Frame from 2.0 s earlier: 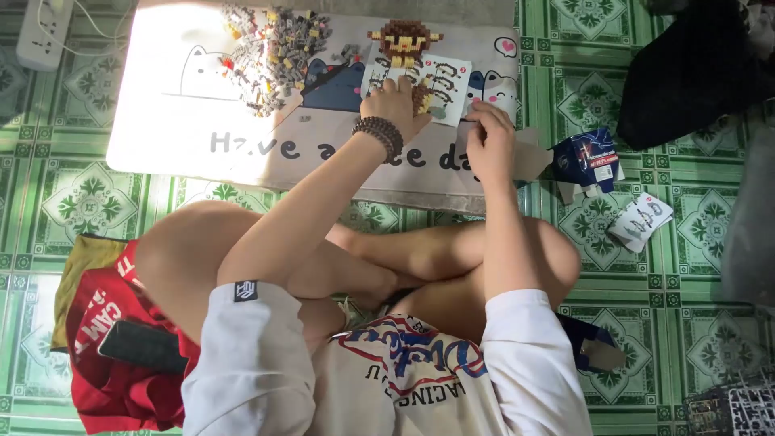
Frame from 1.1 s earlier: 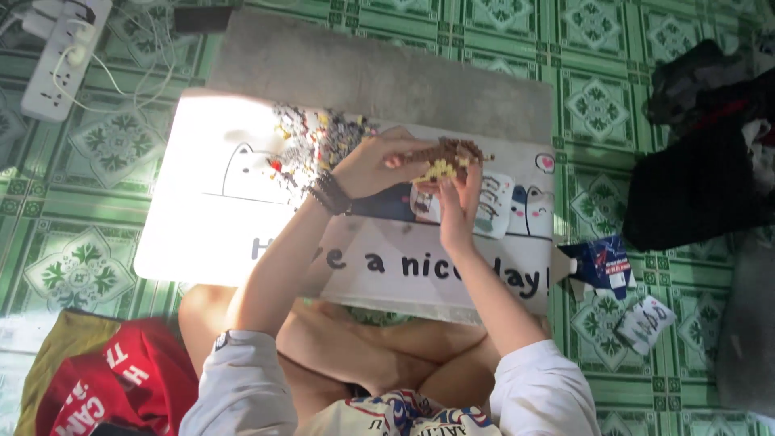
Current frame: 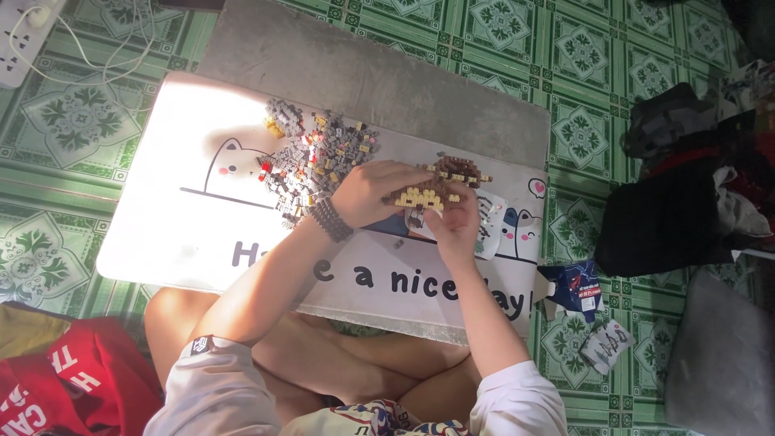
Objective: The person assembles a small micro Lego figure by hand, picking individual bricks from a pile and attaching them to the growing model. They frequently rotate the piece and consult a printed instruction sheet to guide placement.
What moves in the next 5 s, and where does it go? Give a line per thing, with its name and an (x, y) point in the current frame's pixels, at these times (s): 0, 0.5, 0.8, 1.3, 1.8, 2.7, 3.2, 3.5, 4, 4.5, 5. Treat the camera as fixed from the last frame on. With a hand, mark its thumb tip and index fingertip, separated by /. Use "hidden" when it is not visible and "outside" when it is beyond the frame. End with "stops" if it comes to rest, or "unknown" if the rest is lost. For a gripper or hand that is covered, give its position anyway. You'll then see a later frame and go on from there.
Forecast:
partly built brown and tan brick head: (424, 194) (419, 203) (427, 207) (428, 205) (436, 211) (434, 197) (435, 201) (435, 201) (443, 192) (438, 201) (432, 205)
left hand: (417, 199)/(429, 177) (419, 203)/(428, 185) (427, 214)/(435, 191) (430, 219)/(437, 191) (439, 235)/(449, 195) (433, 217)/(439, 165) (426, 215)/(437, 171) (427, 213)/(439, 172) (432, 198)/(440, 174) (432, 201)/(438, 176) (426, 203)/(432, 187)
right hand: (426, 212)/(450, 188) (433, 207)/(436, 191) (433, 212)/(442, 195) (434, 213)/(442, 195) (450, 215)/(457, 199) (443, 212)/(469, 175) (435, 215)/(461, 191) (434, 215)/(461, 193) (448, 208)/(466, 175) (449, 211)/(462, 185) (439, 215)/(451, 186)

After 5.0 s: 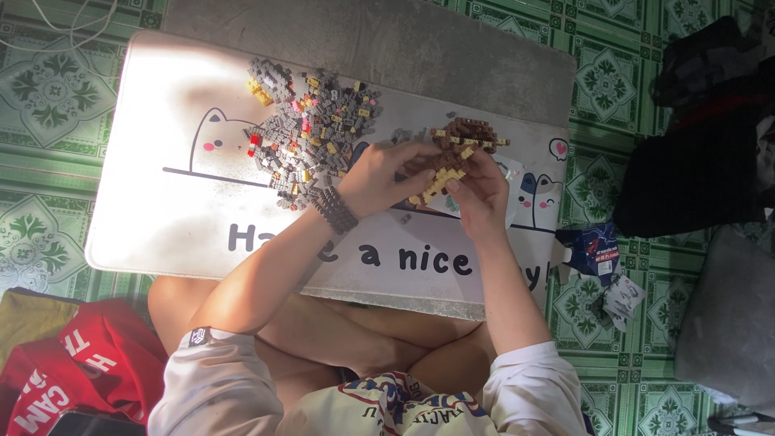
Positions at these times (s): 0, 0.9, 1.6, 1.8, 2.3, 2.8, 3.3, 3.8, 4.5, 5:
partly built brown and tan brick head: (441, 173) (447, 156) (452, 167) (457, 175) (462, 220) (463, 222) (462, 212) (463, 212) (452, 195) (449, 199)
left hand: (434, 173)/(440, 154) (430, 168)/(441, 147) (435, 175)/(445, 154) (435, 181)/(452, 158) (441, 221)/(466, 200) (442, 219)/(464, 203) (449, 211)/(464, 193) (440, 199)/(465, 190) (440, 188)/(458, 173) (454, 205)/(458, 169)
right hand: (448, 183)/(462, 150) (464, 173)/(482, 154) (451, 169)/(458, 152) (457, 178)/(469, 159) (491, 218)/(482, 199) (483, 221)/(483, 201) (484, 209)/(493, 189) (469, 207)/(487, 193) (461, 183)/(459, 177) (465, 199)/(455, 186)

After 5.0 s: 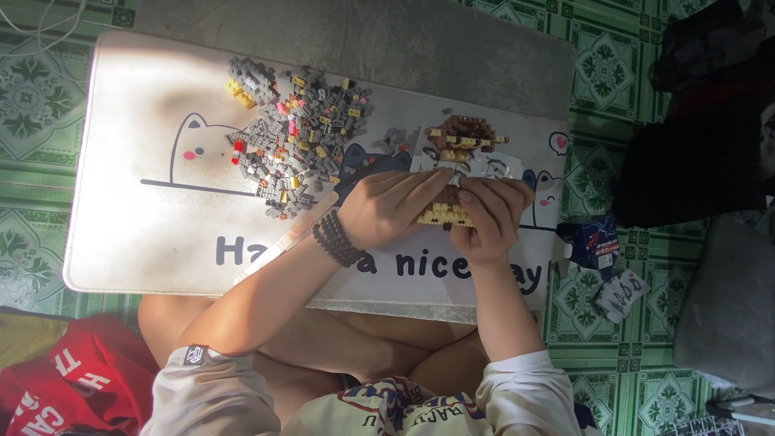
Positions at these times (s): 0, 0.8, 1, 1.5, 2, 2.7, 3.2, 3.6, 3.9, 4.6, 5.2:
partly built brown and tan brick head: (446, 208) (445, 200) (449, 214) (450, 216) (448, 198) (440, 178) (436, 182) (450, 169) (444, 175) (450, 170) (458, 172)
left hand: (451, 215)/(455, 176) (442, 194)/(447, 171) (447, 207)/(457, 185) (447, 212)/(458, 190) (435, 205)/(440, 173) (445, 199)/(448, 156) (440, 199)/(451, 163) (432, 180)/(445, 137) (427, 188)/(438, 138) (438, 191)/(445, 148) (399, 164)/(449, 150)
right hand: (463, 208)/(452, 193) (453, 207)/(479, 179) (456, 231)/(475, 193) (455, 219)/(472, 200) (460, 200)/(489, 176) (455, 179)/(453, 170) (443, 188)/(448, 176) (454, 191)/(529, 152) (470, 190)/(492, 159) (472, 184)/(498, 158) (486, 182)/(494, 160)

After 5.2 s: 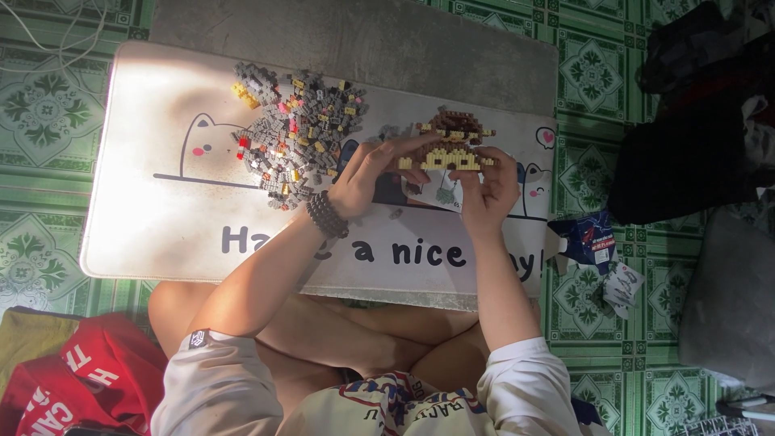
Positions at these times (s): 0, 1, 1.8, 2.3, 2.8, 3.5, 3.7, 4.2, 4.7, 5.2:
partly built brown and tan brick head: (447, 156) (418, 147) (247, 65) (224, 50) (243, 50) (279, 60) (284, 60) (288, 65) (296, 68) (331, 77)
left hand: (390, 145)/(436, 134) (412, 156)/(420, 123) (218, 66)/(267, 56) (202, 65)/(242, 45) (220, 69)/(255, 17) (261, 69)/(295, 29) (263, 70)/(299, 31) (268, 70)/(308, 36) (271, 73)/(309, 59) (339, 97)/(343, 48)
right hand: (474, 167)/(481, 147) (452, 179)/(475, 147) (325, 163)/(327, 161) (334, 147)/(322, 153) (322, 173)/(311, 163) (486, 135)/(484, 120) (491, 129)/(492, 116) (497, 127)/(487, 121) (448, 156)/(440, 148) (325, 178)/(320, 175)

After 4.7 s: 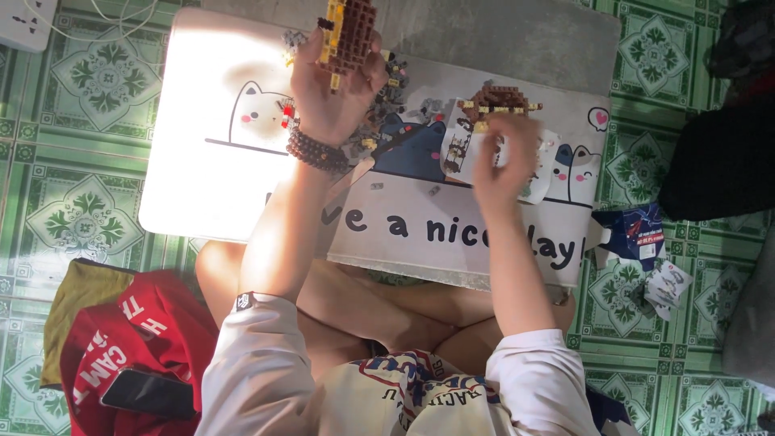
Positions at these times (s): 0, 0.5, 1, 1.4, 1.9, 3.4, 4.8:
partly built brown and tan brick head: (348, 34) (381, 43) (390, 51) (414, 83) (450, 118) (467, 162) (469, 161)
tiny tan brick: hidden hidden hidden (454, 116) (479, 127) (497, 170) (499, 165)
left hand: (324, 38)/(360, 25) (388, 65)/(395, 14) (406, 76)/(386, 8) (418, 108)/(430, 40) (441, 142)/(474, 86) (448, 175)/(486, 150) (449, 178)/(487, 147)
right hand: (493, 131)/(486, 123) (366, 151)/(361, 148) (413, 126)/(408, 122) (456, 126)/(463, 119) (488, 130)/(490, 123) (500, 180)/(510, 172) (505, 175)/(512, 167)

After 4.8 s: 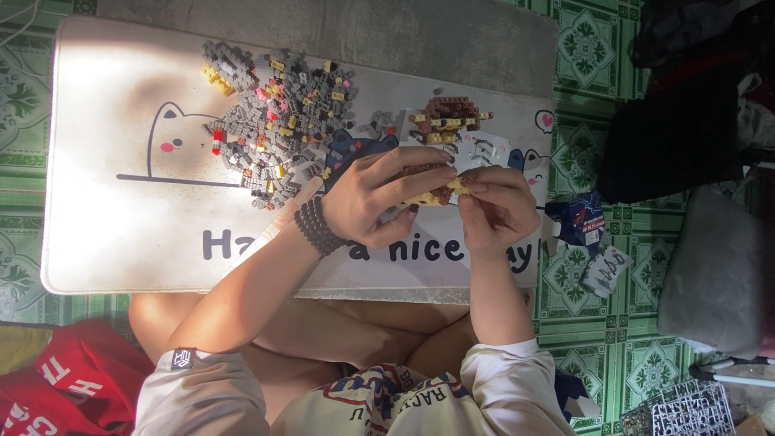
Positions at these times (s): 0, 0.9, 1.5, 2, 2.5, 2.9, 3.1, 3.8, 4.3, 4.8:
partly built brown and tan brick head: (430, 188) (429, 185) (421, 179) (423, 167) (420, 163) (419, 168) (420, 164) (415, 179) (421, 160) (422, 169)
tiny tan brick: (460, 187) (460, 188) (457, 165) (453, 145) (448, 143) (448, 146) (449, 143) hidden hidden hidden
left hand: (411, 208)/(449, 178) (411, 207)/(452, 181) (410, 197)/(452, 156) (418, 185)/(444, 142) (419, 176)/(441, 138) (422, 178)/(439, 136) (419, 176)/(441, 137) (412, 167)/(450, 145) (415, 174)/(431, 133) (413, 189)/(430, 153)
right hand: (467, 197)/(474, 188) (464, 197)/(473, 191) (464, 170)/(471, 167) (458, 151)/(464, 155) (455, 150)/(459, 151) (455, 151)/(462, 153) (456, 149)/(462, 141) (474, 147)/(440, 135) (448, 153)/(440, 141) (455, 162)/(442, 157)

